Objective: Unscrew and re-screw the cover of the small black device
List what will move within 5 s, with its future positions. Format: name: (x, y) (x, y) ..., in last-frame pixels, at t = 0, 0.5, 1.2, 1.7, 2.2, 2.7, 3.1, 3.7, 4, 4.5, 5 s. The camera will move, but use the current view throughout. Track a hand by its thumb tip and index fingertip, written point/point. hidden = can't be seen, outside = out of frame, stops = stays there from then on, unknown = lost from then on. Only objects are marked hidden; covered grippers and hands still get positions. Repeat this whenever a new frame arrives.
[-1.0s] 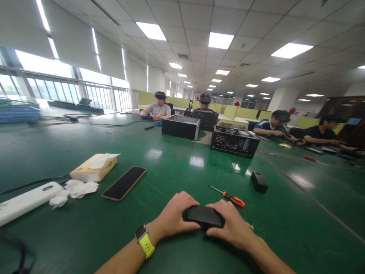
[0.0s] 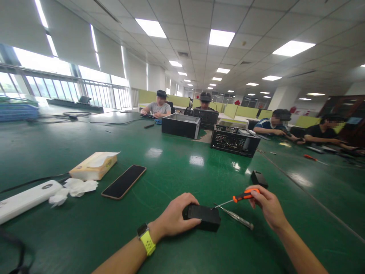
orange and black screwdriver: (240, 199) (236, 194) (229, 194) (231, 189) (221, 195) (220, 196) (223, 201) (221, 201) (223, 203) (225, 203) (222, 199)
right hand: (250, 190)/(245, 192) (245, 188)/(242, 189) (231, 185)/(227, 180) (232, 177)/(235, 183) (223, 182)/(227, 188) (224, 185)/(225, 188) (227, 191)/(224, 187) (231, 199)/(228, 193) (231, 203)/(232, 200) (231, 195)/(229, 194) (229, 193)/(229, 192)

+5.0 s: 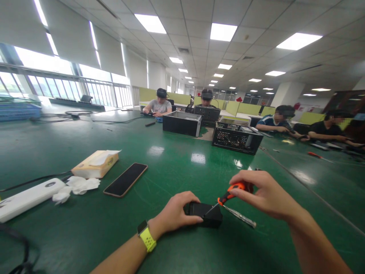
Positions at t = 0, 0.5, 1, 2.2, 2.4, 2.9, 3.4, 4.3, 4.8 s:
right hand: (232, 192)/(231, 191) (233, 193)/(230, 188) (232, 194)/(235, 193) (232, 193)/(231, 190) (233, 193)/(229, 185) (233, 192)/(229, 184) (232, 193)/(228, 183) (237, 192)/(228, 188) (232, 198)/(228, 192)

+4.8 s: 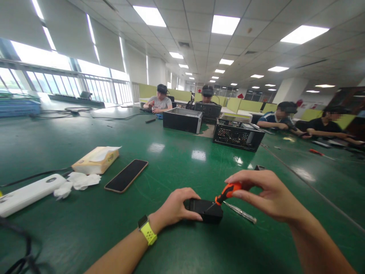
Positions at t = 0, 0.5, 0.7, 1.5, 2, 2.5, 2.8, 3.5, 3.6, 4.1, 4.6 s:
orange and black screwdriver: (221, 198) (222, 194) (221, 194) (222, 195) (221, 194) (221, 194) (222, 195) (221, 190) (221, 190) (223, 191) (221, 188)
left hand: (203, 223)/(201, 203) (204, 222)/(201, 203) (204, 222)/(201, 203) (204, 222)/(201, 203) (204, 221)/(201, 203) (204, 221)/(200, 203) (204, 221)/(200, 203) (205, 217)/(200, 202) stops
right hand: (234, 194)/(229, 188) (228, 184)/(224, 180) (231, 186)/(225, 181) (228, 188)/(227, 188) (226, 186)/(220, 185) (229, 185)/(225, 185) (223, 186)/(238, 191) (236, 182)/(222, 170) (235, 181)/(224, 172) (227, 180)/(237, 184) (222, 173)/(234, 182)

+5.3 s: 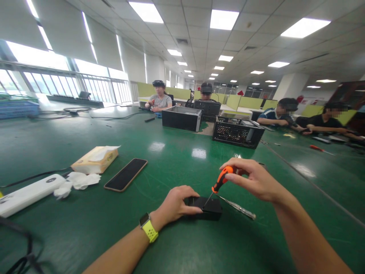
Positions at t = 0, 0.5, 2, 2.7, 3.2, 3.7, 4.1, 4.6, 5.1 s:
right hand: (226, 176)/(220, 174) (219, 170)/(238, 179) (230, 178)/(225, 178) (225, 175)/(233, 185) (223, 174)/(245, 186) (228, 180)/(230, 183) (222, 174)/(239, 186) (224, 175)/(245, 186) (230, 180)/(229, 184)

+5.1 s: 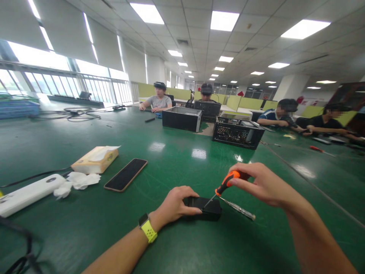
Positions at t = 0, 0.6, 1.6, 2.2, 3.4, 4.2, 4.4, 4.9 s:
orange and black screwdriver: (221, 189) (220, 190) (219, 188) (222, 190) (217, 186) (217, 185) (218, 184) (234, 177)
right hand: (230, 181)/(228, 184) (223, 177)/(236, 188) (224, 175)/(234, 185) (234, 187)/(225, 183) (226, 177)/(219, 174) (222, 172)/(224, 170) (225, 175)/(223, 172) (246, 176)/(245, 175)

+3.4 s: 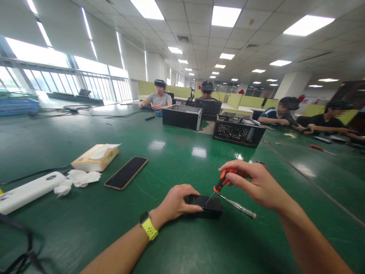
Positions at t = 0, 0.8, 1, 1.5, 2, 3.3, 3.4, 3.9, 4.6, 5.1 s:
orange and black screwdriver: (220, 184) (219, 183) (221, 183) (236, 175) (235, 190) stops
clear tester screwdriver: (239, 206) (239, 206) (239, 206) (239, 206) (238, 206) (236, 217) (237, 216) (238, 213) stops
left hand: (204, 210)/(200, 199) (205, 211)/(201, 199) (205, 211)/(201, 198) (203, 212)/(200, 198) (203, 213)/(201, 197) (203, 209)/(201, 196) (203, 209)/(201, 196) (203, 212)/(202, 198) (204, 220)/(202, 197) (198, 213)/(200, 198)
right hand: (227, 176)/(220, 172) (223, 170)/(225, 168) (227, 173)/(224, 170) (247, 174)/(246, 174) (237, 201)/(240, 201) (227, 215)/(233, 219) (228, 216)/(235, 219) (220, 209)/(220, 194) (210, 218)/(208, 195) (208, 217)/(207, 198)

